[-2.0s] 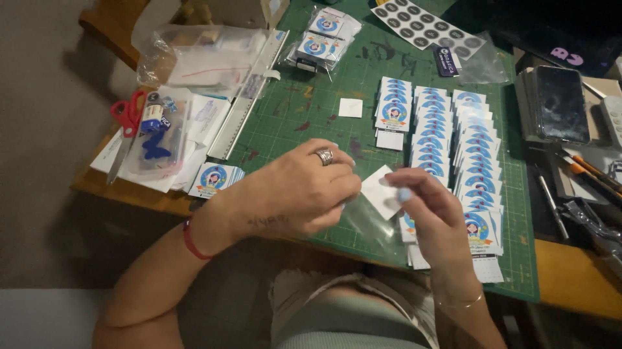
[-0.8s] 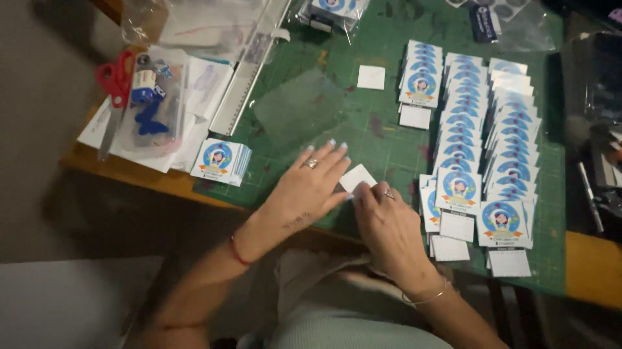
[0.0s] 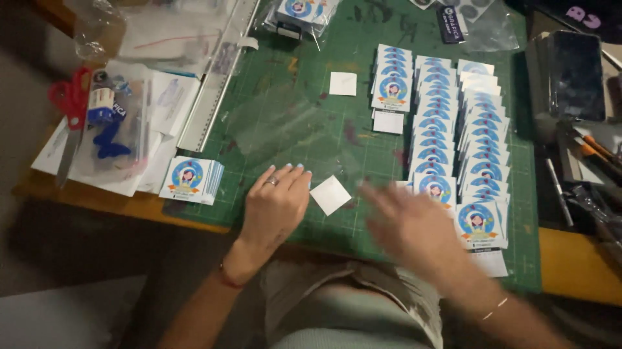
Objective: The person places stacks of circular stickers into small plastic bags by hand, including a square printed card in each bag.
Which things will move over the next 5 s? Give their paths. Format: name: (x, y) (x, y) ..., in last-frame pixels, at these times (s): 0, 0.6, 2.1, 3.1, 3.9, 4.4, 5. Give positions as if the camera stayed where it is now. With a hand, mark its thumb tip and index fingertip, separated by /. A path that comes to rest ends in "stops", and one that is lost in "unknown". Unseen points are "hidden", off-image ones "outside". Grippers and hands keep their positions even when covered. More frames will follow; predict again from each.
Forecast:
stack of blue-printed calendar cards: (392, 87) (391, 89) (393, 132) (401, 132) (373, 223) (383, 252) (436, 295)
small bunch of blue-printed calendar cards: (430, 194) (430, 194) (430, 194) (430, 194) (430, 194) (436, 218) (431, 216)
left hand: (305, 186)/(309, 175) (305, 192)/(307, 171) (364, 165)/(365, 130) (392, 138)/(388, 113) (365, 236)/(368, 222) (376, 261)/(377, 247) (404, 282)/(421, 286)
right hand: (372, 223)/(359, 186) (389, 101)/(383, 34) (405, 132)/(401, 118) (419, 139)/(402, 109) (423, 260)/(432, 195) (430, 241)/(429, 183) (428, 214)/(420, 177)

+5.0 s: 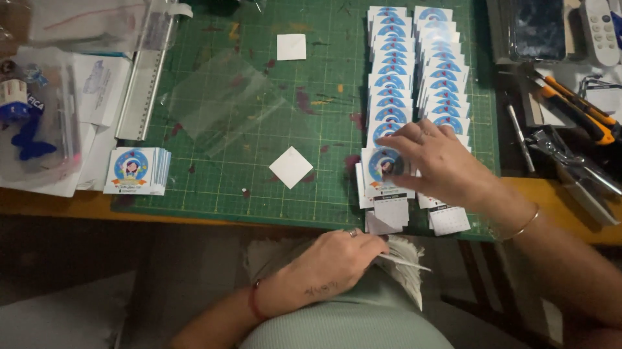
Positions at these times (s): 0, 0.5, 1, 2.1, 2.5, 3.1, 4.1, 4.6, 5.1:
clear plastic bag with purple label: (245, 118) (245, 118) (245, 118) (245, 118) (245, 118) (245, 118) (245, 118) (243, 114) (255, 134)
stack of blue-printed calendar cards: (397, 260) (391, 244) (373, 191) (374, 191) (374, 199) (372, 226) (404, 201) (404, 197) (340, 183)
small bunch of blue-printed calendar cards: (385, 182) (400, 173) (380, 179) hidden hidden hidden hidden hidden hidden
left hand: (366, 251)/(383, 252) (371, 243)/(381, 237) (355, 202)/(358, 187) (371, 207)/(356, 172) (365, 211)/(361, 181) (353, 221)/(360, 214) (281, 176)/(279, 153) (275, 162)/(272, 161) (274, 157)/(277, 154)
right hand: (388, 180)/(378, 143) (418, 165)/(415, 142) (387, 181)/(386, 164) (419, 208)/(391, 155) (382, 206)/(383, 176) (393, 240)/(368, 198) (420, 217)/(415, 207) (421, 217)/(420, 209) (352, 198)/(341, 177)

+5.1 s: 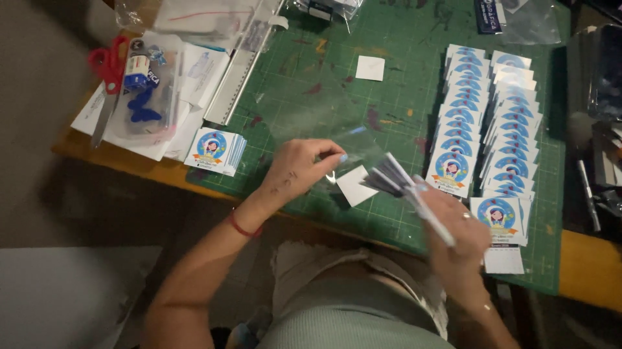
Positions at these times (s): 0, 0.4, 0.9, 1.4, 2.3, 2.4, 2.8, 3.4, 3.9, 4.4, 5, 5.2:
clear plastic bag with purple label: (326, 136) (322, 137) (328, 126) (334, 120) (340, 117) (338, 113) (343, 117) (344, 106) (348, 111) (336, 120) (331, 113) (328, 109)
stack of blue-printed calendar cards: (408, 192) (356, 198) (356, 185) (357, 179) (361, 167) (361, 162) (374, 145) (361, 153) (368, 141) (362, 159) (355, 150) (355, 141)
left hand: (342, 159)/(344, 157) (337, 155)/(340, 156) (352, 157)/(347, 153) (356, 178)/(365, 151) (352, 160)/(353, 152) (352, 154)/(354, 148) (315, 133)/(313, 124) (346, 163)/(337, 173) (343, 167)/(343, 146) (347, 196)/(346, 193) (362, 141)/(366, 132) (361, 134)/(367, 122)
right hand: (417, 209)/(412, 186) (368, 216)/(357, 195) (371, 198)/(353, 179) (366, 194)/(359, 180) (373, 187)/(360, 165) (371, 182)/(360, 159) (393, 158)/(381, 137) (370, 173)/(360, 152) (383, 155)/(371, 137) (372, 176)/(358, 158) (360, 168)/(352, 155) (356, 163)/(350, 146)

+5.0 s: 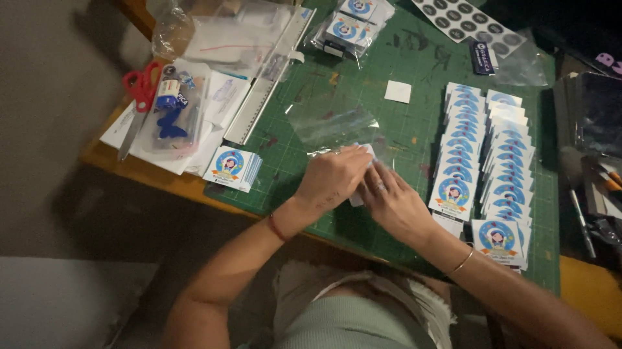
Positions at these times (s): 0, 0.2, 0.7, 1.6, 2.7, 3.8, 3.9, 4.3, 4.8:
clear plastic bag with purple label: (340, 141) (339, 137) (345, 127) (375, 146) (389, 203) (392, 167) (392, 168) (406, 171) (415, 175)
stack of blue-printed calendar cards: (362, 174) (362, 167) (368, 149) (411, 158) (424, 194) (432, 186) (427, 184) (417, 173) (413, 180)
left hand: (368, 167)/(372, 159) (368, 160)/(373, 150) (382, 153)/(389, 139) (362, 158)/(423, 135) (434, 167)/(438, 176) (444, 251)/(456, 167) (433, 269)/(467, 176) (432, 220)/(462, 201) (439, 230)/(469, 220)
right hand: (367, 192)/(359, 179) (362, 187)/(358, 171) (365, 176)/(363, 161) (415, 169)/(404, 154) (435, 200)/(427, 195) (431, 196)/(424, 180) (445, 192)/(421, 182) (436, 200)/(429, 180) (414, 250)/(420, 223)

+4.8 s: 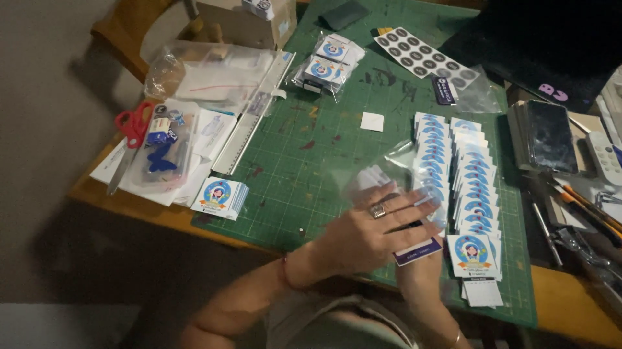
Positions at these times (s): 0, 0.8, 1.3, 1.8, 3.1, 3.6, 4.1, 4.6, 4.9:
clear plastic bag with purple label: (389, 189) (399, 189) (398, 178) (395, 189) (409, 204) (393, 215) (385, 218) (377, 220) (372, 215)
stack of blue-printed calendar cards: (391, 196) (402, 196) (413, 200) (406, 199) (419, 194) (401, 194) (383, 195) (372, 195) (352, 199)
left hand: (413, 237)/(438, 226) (363, 210)/(373, 171) (414, 231)/(418, 209) (394, 189)/(394, 163) (401, 251)/(409, 236) (378, 206)/(384, 181) (314, 194)/(313, 152) (377, 184)/(376, 182) (384, 173)/(380, 173)
right hand: (397, 262)/(401, 236) (439, 213)/(429, 193) (425, 222)/(424, 200) (415, 215)/(425, 190) (420, 225)/(413, 210) (404, 213)/(404, 194) (396, 208)/(400, 221) (362, 200)/(362, 205) (336, 207)/(331, 200)

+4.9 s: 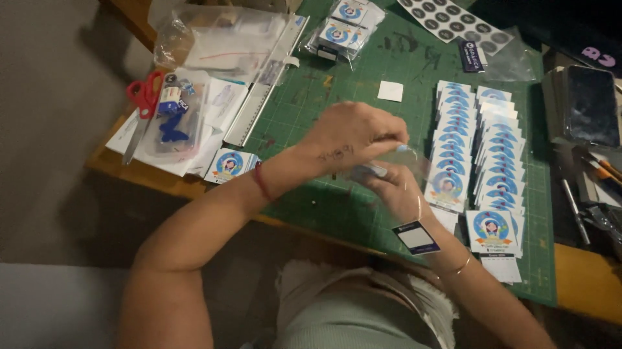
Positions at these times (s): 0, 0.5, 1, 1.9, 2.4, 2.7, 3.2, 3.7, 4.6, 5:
clear plastic bag with purple label: (389, 189) (362, 183) (367, 185) (363, 195) (348, 198) (353, 195) (351, 177) stops
stack of blue-printed calendar cards: (367, 173) (345, 176) (345, 179) (335, 193) (323, 187) stops
batch of blue-printed calendar cards: (449, 170) (449, 170) (449, 170) (449, 170) (449, 170) (449, 170) (449, 170) (455, 153) (468, 175) (482, 202)
left hand: (402, 145)/(398, 145) (345, 155)/(347, 151) (350, 158)/(352, 153) (392, 182)/(382, 171) (363, 179)/(362, 174) (355, 172)/(350, 172) (428, 201)/(441, 209) (438, 224)/(435, 230) (445, 232)/(444, 230) (445, 220)/(447, 165)
right hand: (351, 181)/(345, 174) (358, 193)/(357, 172) (382, 189)/(380, 193) (362, 195)/(359, 189) (381, 215)/(367, 188) (476, 241)/(463, 228) (474, 126)/(463, 104) (468, 109)/(452, 96) (471, 170)/(458, 147) (486, 193)/(470, 176)

